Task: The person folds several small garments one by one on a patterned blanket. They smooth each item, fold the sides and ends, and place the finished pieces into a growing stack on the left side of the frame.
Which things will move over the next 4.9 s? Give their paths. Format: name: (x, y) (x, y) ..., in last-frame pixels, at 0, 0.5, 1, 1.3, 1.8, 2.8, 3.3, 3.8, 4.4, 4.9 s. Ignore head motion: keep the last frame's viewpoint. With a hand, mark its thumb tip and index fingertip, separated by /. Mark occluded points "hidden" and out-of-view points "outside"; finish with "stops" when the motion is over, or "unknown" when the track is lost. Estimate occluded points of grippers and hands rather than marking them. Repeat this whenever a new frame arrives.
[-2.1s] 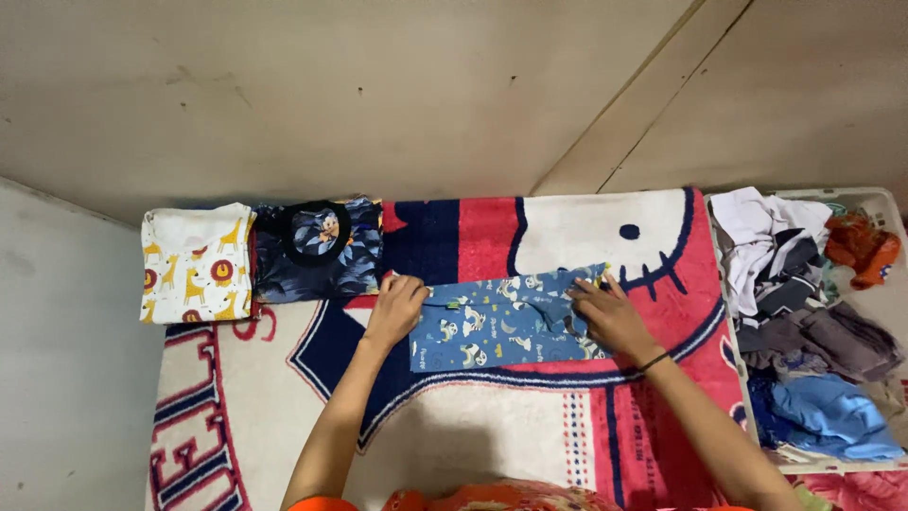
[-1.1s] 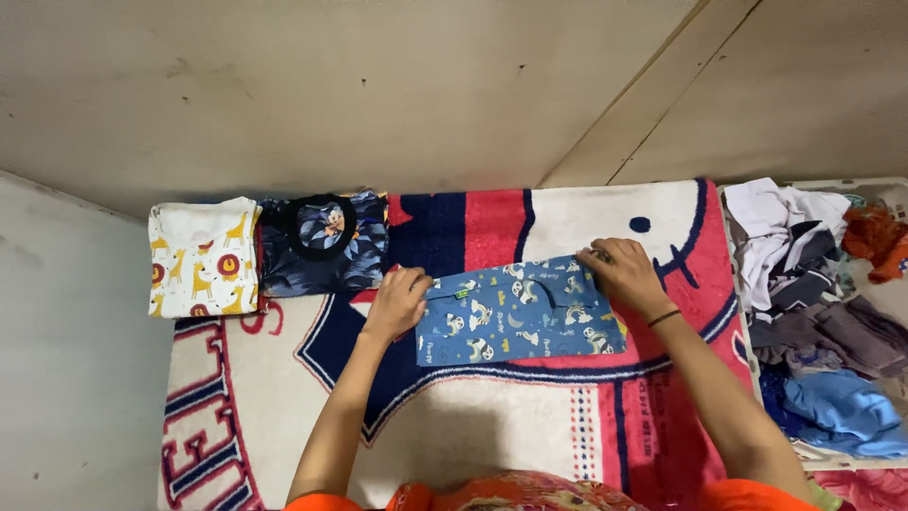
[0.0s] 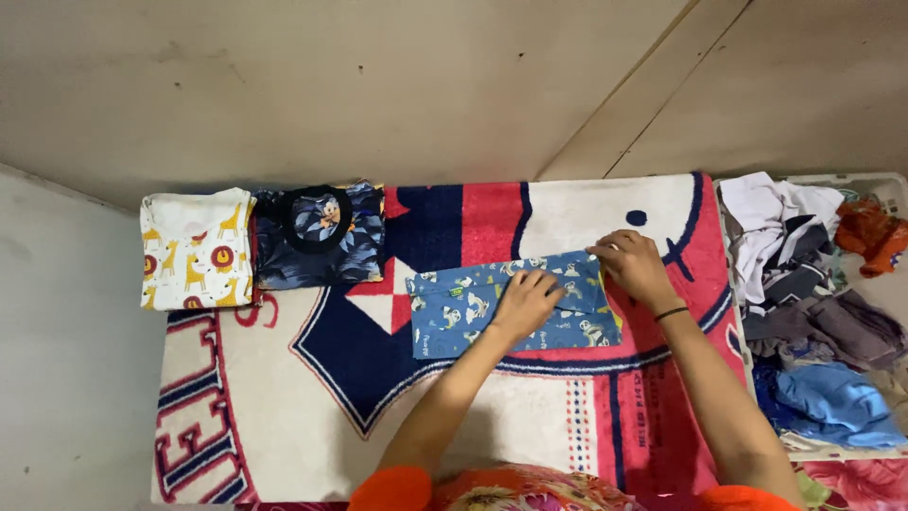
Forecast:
blue panda-print shirt with yellow collar: (511, 307) (518, 305) (515, 306) (516, 303) (524, 305) (571, 308) (574, 307) (608, 303) (548, 313) (543, 317)
left hand: (555, 300)/(563, 290) (436, 303)/(442, 275) (422, 306)/(434, 291) (413, 283)/(403, 269) (432, 287)/(423, 275) (607, 265)/(597, 264) (606, 268)/(604, 252) (599, 256)/(623, 254) (487, 279)/(501, 260) (521, 344)/(498, 325)
right hand: (601, 257)/(590, 251) (574, 291)/(567, 272) (542, 315)/(543, 286) (448, 362)/(442, 346) (429, 346)/(429, 338) (614, 332)/(627, 324) (614, 327)/(635, 329) (628, 351)/(641, 353) (506, 367)/(497, 351) (531, 295)/(537, 270)

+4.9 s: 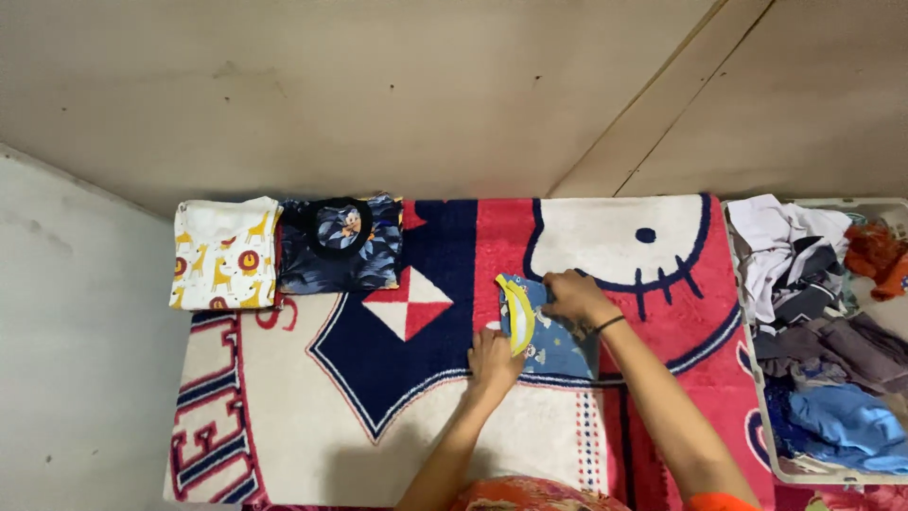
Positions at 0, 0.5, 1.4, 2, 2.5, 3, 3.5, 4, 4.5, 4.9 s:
blue panda-print shirt with yellow collar: (548, 334) (508, 318) (511, 312) (511, 314) (511, 314) (518, 310) (432, 301) (245, 264) (233, 269) (239, 270)
left hand: (525, 359)/(503, 340) (476, 285)/(468, 262) (471, 263)/(458, 250) (464, 335)/(455, 344) (472, 336)/(455, 347) (493, 287)/(477, 284) (398, 299)/(378, 267) (186, 267)/(177, 242) (171, 265)/(160, 244) (179, 269)/(170, 255)
right hand: (536, 311)/(542, 287) (532, 322)/(540, 295) (555, 276)/(564, 274) (547, 350)/(554, 340) (543, 356)/(557, 345) (522, 314)/(537, 307) (445, 304)/(450, 286) (240, 264)/(247, 231) (228, 265)/(235, 231) (238, 264)/(249, 231)

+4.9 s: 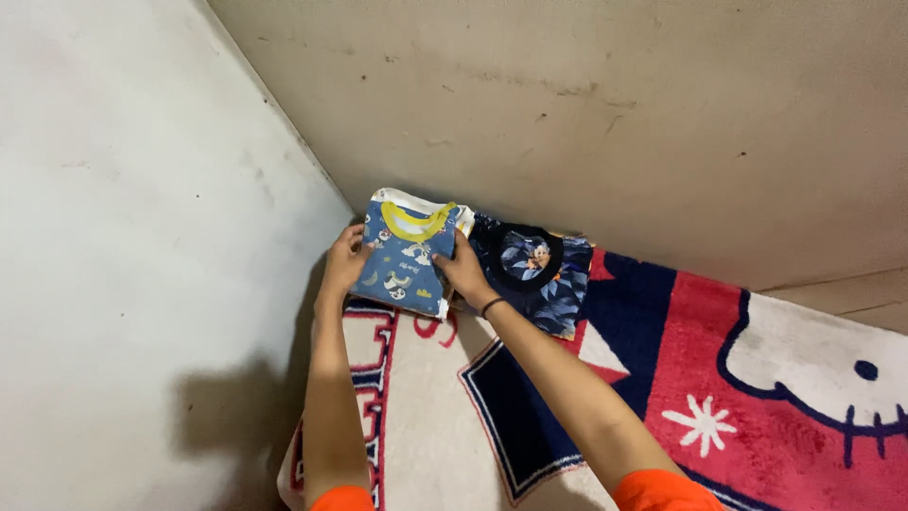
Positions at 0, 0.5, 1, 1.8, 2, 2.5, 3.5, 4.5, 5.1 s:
white cactus-print shirt: hidden hidden hidden hidden hidden hidden outside (886, 405) outside
left hand: (379, 245)/(369, 228) (422, 248)/(406, 217) (459, 249)/(450, 231) outside outside outside outside (833, 473)/(819, 463) (849, 438)/(777, 369)
right hand: (428, 256)/(444, 224) (417, 266)/(426, 236) (491, 288)/(495, 259) outside outside outside outside outside outside

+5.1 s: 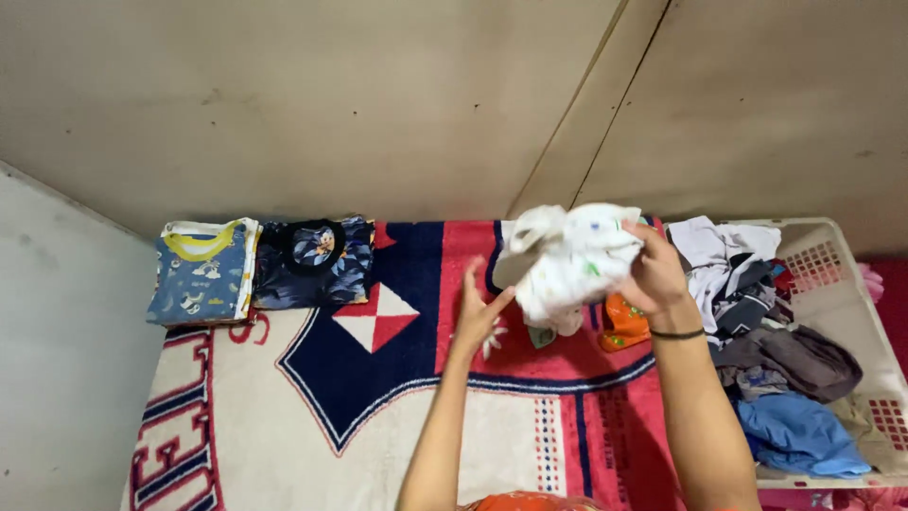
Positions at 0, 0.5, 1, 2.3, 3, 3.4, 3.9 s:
white cactus-print shirt: (575, 264) (523, 294) (428, 311) (465, 317) (476, 332) (470, 332) (484, 328)
left hand: (511, 285)/(476, 256) (399, 288)/(386, 279) (343, 324)/(339, 322) (292, 292)/(291, 260) (396, 330)/(386, 334) (398, 304)/(382, 301) (405, 275)/(400, 280)
right hand: (616, 223)/(598, 214) (662, 257)/(648, 223) (477, 266)/(481, 225) (583, 268)/(581, 251) (567, 288)/(578, 291) (545, 294)/(549, 288) (429, 277)/(418, 258)

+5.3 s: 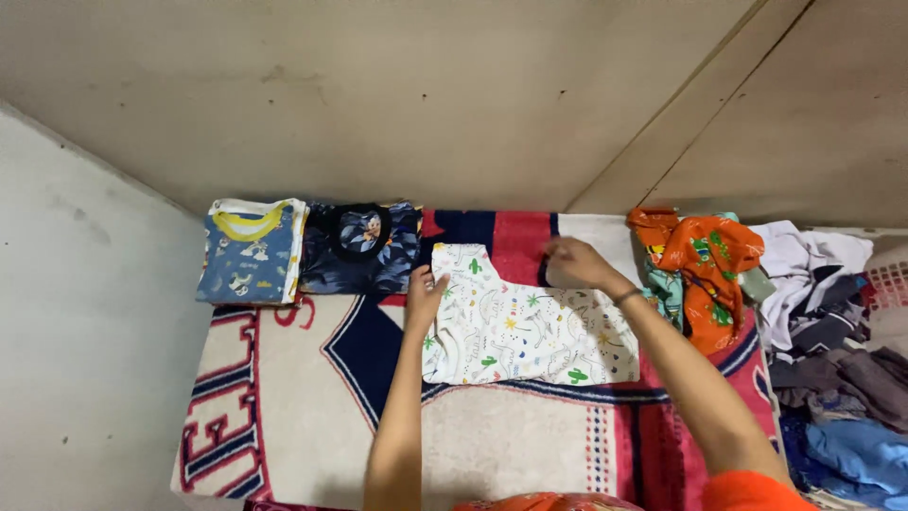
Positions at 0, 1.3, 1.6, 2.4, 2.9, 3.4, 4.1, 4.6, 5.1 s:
white cactus-print shirt: (525, 332) (524, 318) (521, 317) (544, 218) (525, 256) (520, 304) stops
left hand: (448, 272)/(427, 266) (419, 270)/(423, 271) (442, 279)/(441, 281) (403, 148)/(399, 160) (414, 302)/(418, 295) (420, 363)/(416, 350) (424, 344)/(418, 338) (424, 329)/(428, 324) (417, 324)/(425, 323)
right hand: (547, 264)/(542, 249) (641, 276)/(640, 274) (609, 283)/(625, 280) (723, 168)/(719, 168) (629, 307)/(638, 319) (618, 366)/(617, 366) (615, 357)/(617, 351) (498, 325)/(498, 320) (468, 316)/(470, 305)

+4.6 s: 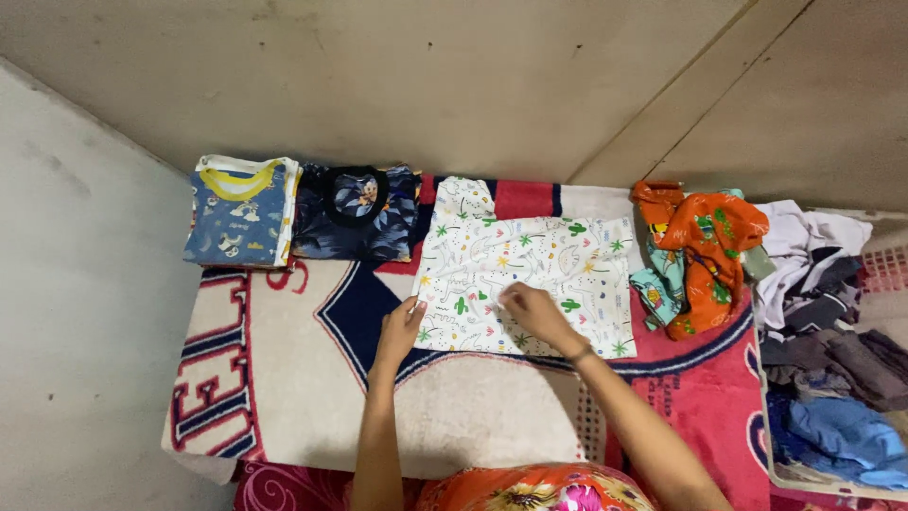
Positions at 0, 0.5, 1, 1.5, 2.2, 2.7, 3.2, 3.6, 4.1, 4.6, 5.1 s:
white cactus-print shirt: (524, 281) (523, 278) (521, 282) (522, 280) (522, 281) (522, 282) (522, 282) (522, 284) (521, 284) (518, 328) (521, 329)
left hand: (424, 303)/(429, 299) (418, 298)/(426, 297) (425, 302)/(418, 301) (421, 300)/(421, 298) (427, 326)/(405, 326) (422, 320)/(408, 314) (477, 347)/(461, 316) (412, 324)/(390, 305) (425, 324)/(410, 319) (411, 345)/(387, 349) (502, 264)/(506, 245)
right hand: (501, 302)/(501, 297) (470, 292)/(472, 280) (567, 301)/(567, 300) (601, 324)/(609, 325) (610, 336)/(633, 346) (625, 338)/(640, 336) (542, 361)/(560, 323) (616, 348)/(638, 328) (612, 344)/(638, 331) (629, 368)/(645, 369) (622, 268)/(623, 283)

